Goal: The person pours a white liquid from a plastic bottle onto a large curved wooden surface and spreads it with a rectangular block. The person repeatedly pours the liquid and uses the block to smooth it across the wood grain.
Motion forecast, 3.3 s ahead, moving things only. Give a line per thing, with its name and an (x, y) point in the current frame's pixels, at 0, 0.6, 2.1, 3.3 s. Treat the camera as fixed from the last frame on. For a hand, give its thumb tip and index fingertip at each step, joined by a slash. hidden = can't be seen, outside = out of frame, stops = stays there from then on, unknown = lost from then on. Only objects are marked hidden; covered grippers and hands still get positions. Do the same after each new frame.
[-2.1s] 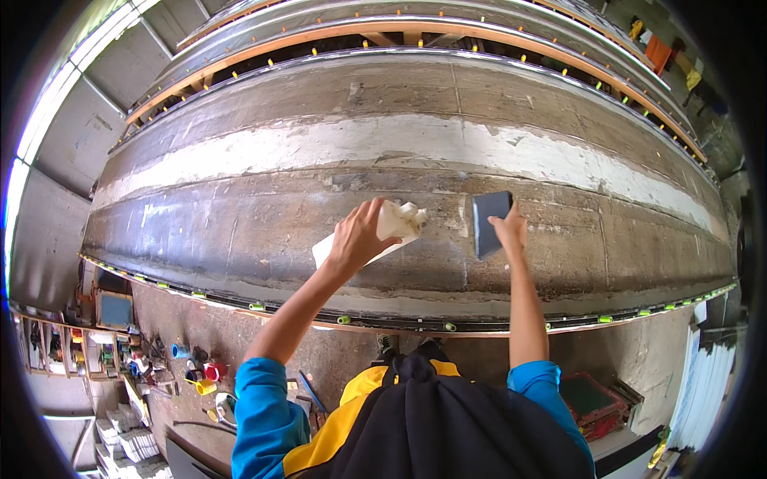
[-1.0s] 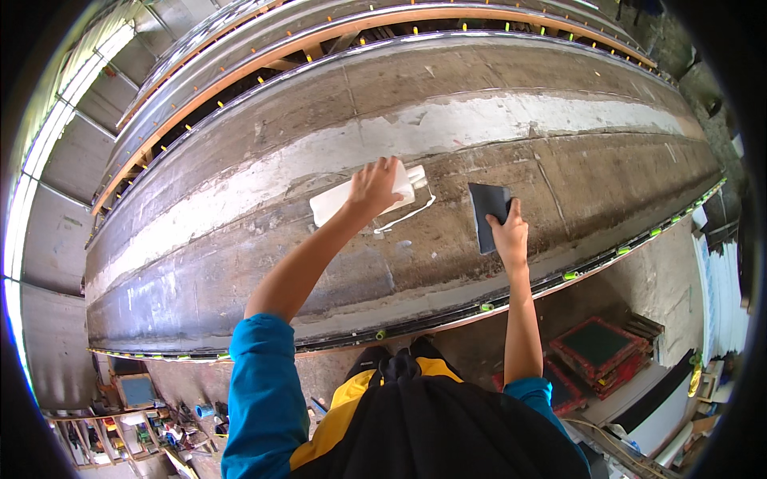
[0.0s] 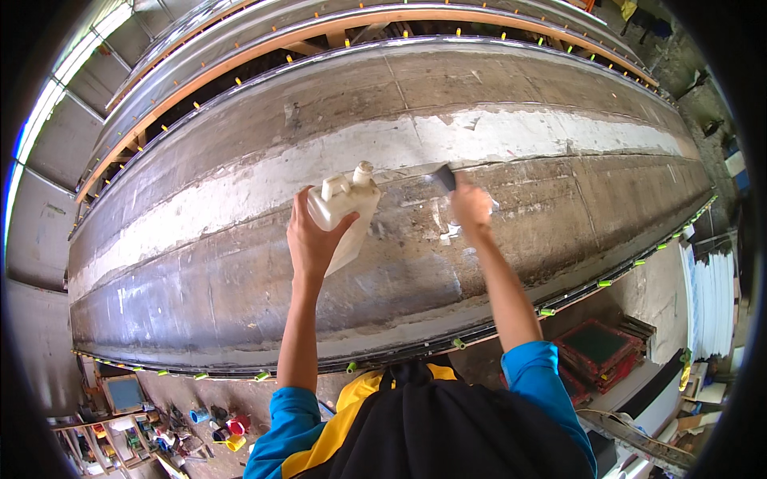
white plastic bottle: (344, 214) (310, 225) stops
dark gray rectangular spreader block: (446, 182) (481, 191) (487, 193) (444, 193)
left hand: (356, 215)/(310, 188) (321, 225)/(279, 205) (330, 228)/(289, 208) (329, 227)/(286, 209)
right hand: (457, 192)/(462, 182) (480, 203)/(493, 189) (493, 188)/(503, 171) (448, 188)/(465, 177)

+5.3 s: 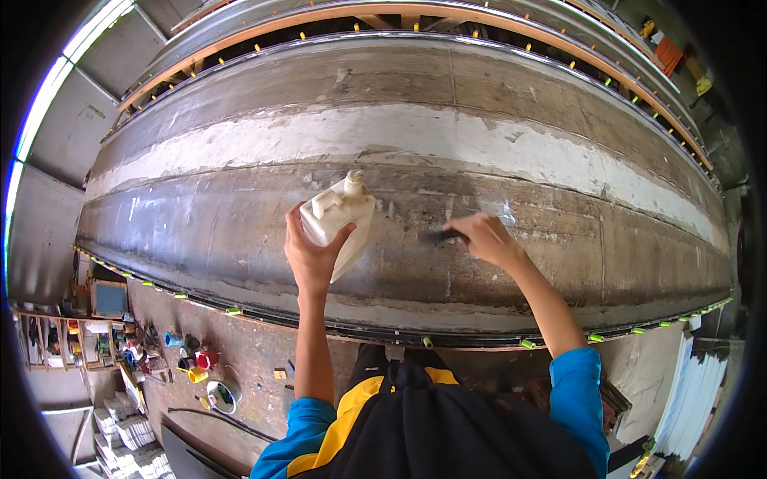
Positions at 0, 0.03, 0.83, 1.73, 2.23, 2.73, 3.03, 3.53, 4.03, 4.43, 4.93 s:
white plastic bottle: (339, 220) (340, 221) (315, 226) (293, 201) (333, 220) (364, 262) (374, 267) (378, 255) (375, 249) (332, 253) (316, 251)
dark gray rectangular spreader block: (441, 236) (450, 224) (406, 197) (427, 212) (484, 243) (504, 253) (495, 224) (476, 273) (481, 301) (435, 202) (442, 250)
left hand: (351, 225)/(308, 204) (352, 226)/(308, 205) (324, 231)/(284, 210) (303, 208)/(272, 180) (344, 228)/(306, 197) (377, 264)/(331, 242) (386, 271)/(340, 249) (393, 262)/(346, 236) (387, 258)/(342, 230) (345, 258)/(300, 238) (330, 256)/(287, 238)
right hand: (463, 228)/(447, 224) (464, 218)/(448, 212) (413, 212)/(422, 195) (434, 209)/(462, 193) (485, 240)/(513, 228) (512, 248)/(529, 227) (510, 240)/(501, 226) (499, 285)/(488, 273) (496, 312)/(485, 299) (452, 206)/(442, 196) (462, 257)/(446, 253)

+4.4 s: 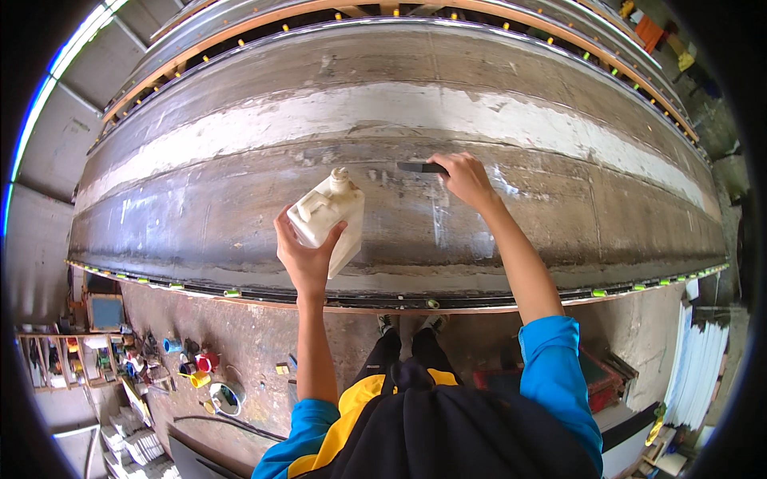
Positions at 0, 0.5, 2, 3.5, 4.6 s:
white plastic bottle: (328, 218) (312, 219) (357, 210) (383, 200) (398, 178)
dark gray rectangular spreader block: (424, 169) (436, 215) (460, 222) (482, 215) (468, 174)
left hand: (342, 222)/(295, 206) (326, 223)/(283, 209) (369, 215)/(324, 191) (396, 205)/(349, 189) (410, 183)/(366, 165)
right hand: (441, 171)/(431, 162) (456, 220)/(440, 217) (464, 215)/(478, 210) (487, 211)/(502, 194) (472, 168)/(482, 148)

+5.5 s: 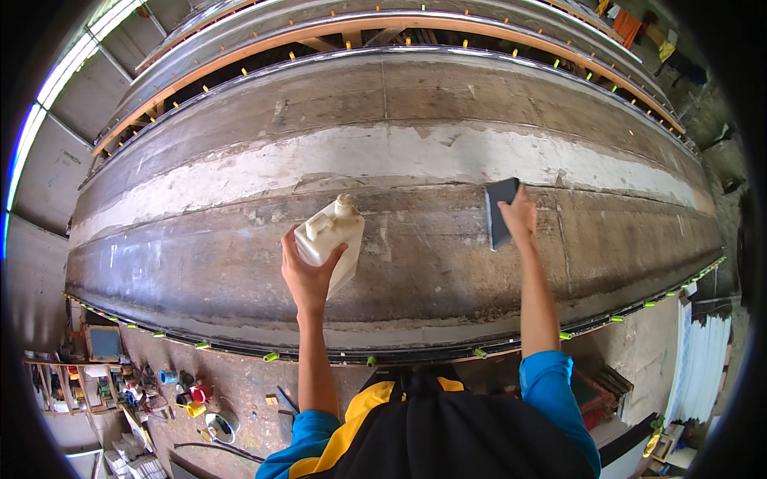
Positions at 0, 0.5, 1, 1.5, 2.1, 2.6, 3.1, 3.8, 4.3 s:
white plastic bottle: (331, 242) (322, 243) (332, 237) (361, 255) (414, 281) (426, 296) (442, 236) (433, 200) (360, 211)
dark gray rectangular spreader block: (502, 212) (472, 220) (425, 204) (452, 241) (508, 268) (557, 278) (566, 270) (515, 222) (469, 208)
left hand: (343, 246)/(301, 228) (335, 246)/(293, 227) (346, 243)/(302, 221) (373, 260)/(330, 233) (431, 294)/(415, 252) (449, 304)/(474, 275) (469, 245)/(483, 209) (444, 195)/(411, 163) (369, 218)/(327, 197)
right hand: (495, 205)/(516, 190) (470, 212)/(487, 198) (430, 195)/(447, 177) (465, 229)/(480, 212) (506, 262)/(520, 252) (562, 275)/(574, 265) (570, 268)/(582, 257) (516, 216)/(530, 194) (473, 202)/(483, 181)

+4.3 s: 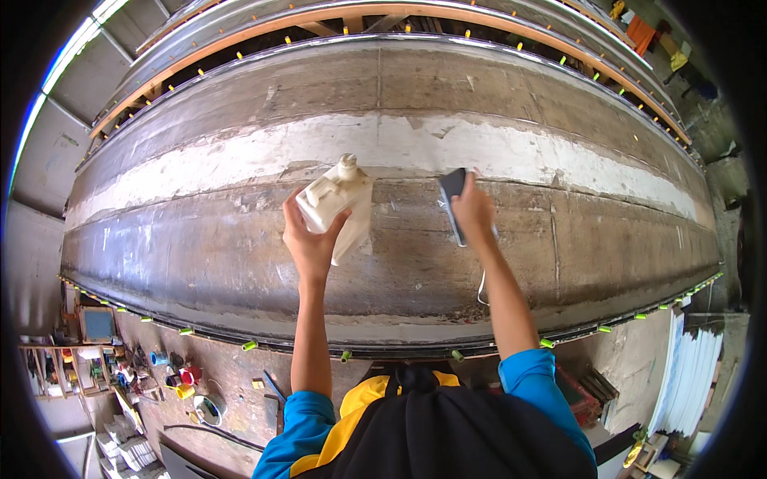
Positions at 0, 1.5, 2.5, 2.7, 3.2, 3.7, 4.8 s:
white plastic bottle: (337, 205) (296, 213) (309, 222) (296, 234) (312, 224) (353, 209) (439, 267)
dark gray rectangular spreader block: (457, 204) (481, 205) (399, 201) (380, 199) (480, 205) (488, 211) (524, 237)
left hand: (347, 212)/(304, 189) (308, 219)/(266, 204) (317, 227)/(275, 212) (306, 237)/(263, 224) (321, 229)/(279, 215) (364, 214)/(322, 191) (451, 270)/(402, 259)
right hand: (460, 197)/(473, 176) (470, 193)/(489, 178) (402, 192)/(422, 175) (378, 187)/(398, 172) (479, 195)/(501, 183) (501, 202)/(518, 188) (536, 238)/(529, 230)

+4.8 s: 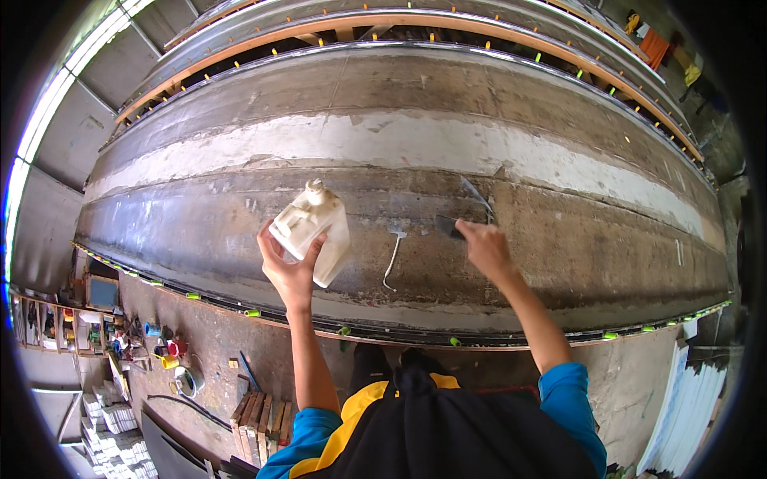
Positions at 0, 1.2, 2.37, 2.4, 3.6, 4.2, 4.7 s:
white plastic bottle: (312, 231) (207, 224) (245, 194) (247, 193) (281, 238) (241, 222) (253, 214)
dark gray rectangular spreader block: (453, 228) (313, 185) (359, 184) (357, 187) (470, 218) (403, 239) (383, 247)
left hand: (323, 235)/(278, 220) (215, 228)/(187, 223) (251, 198)/(224, 184) (252, 198)/(225, 184) (288, 242)/(252, 226) (247, 228)/(220, 210) (259, 221)/(234, 198)
right hand: (469, 230)/(459, 219) (310, 177)/(330, 167) (357, 178)/(371, 156) (359, 179)/(373, 157) (468, 231)/(485, 207) (403, 233)/(421, 209) (390, 255)/(398, 228)

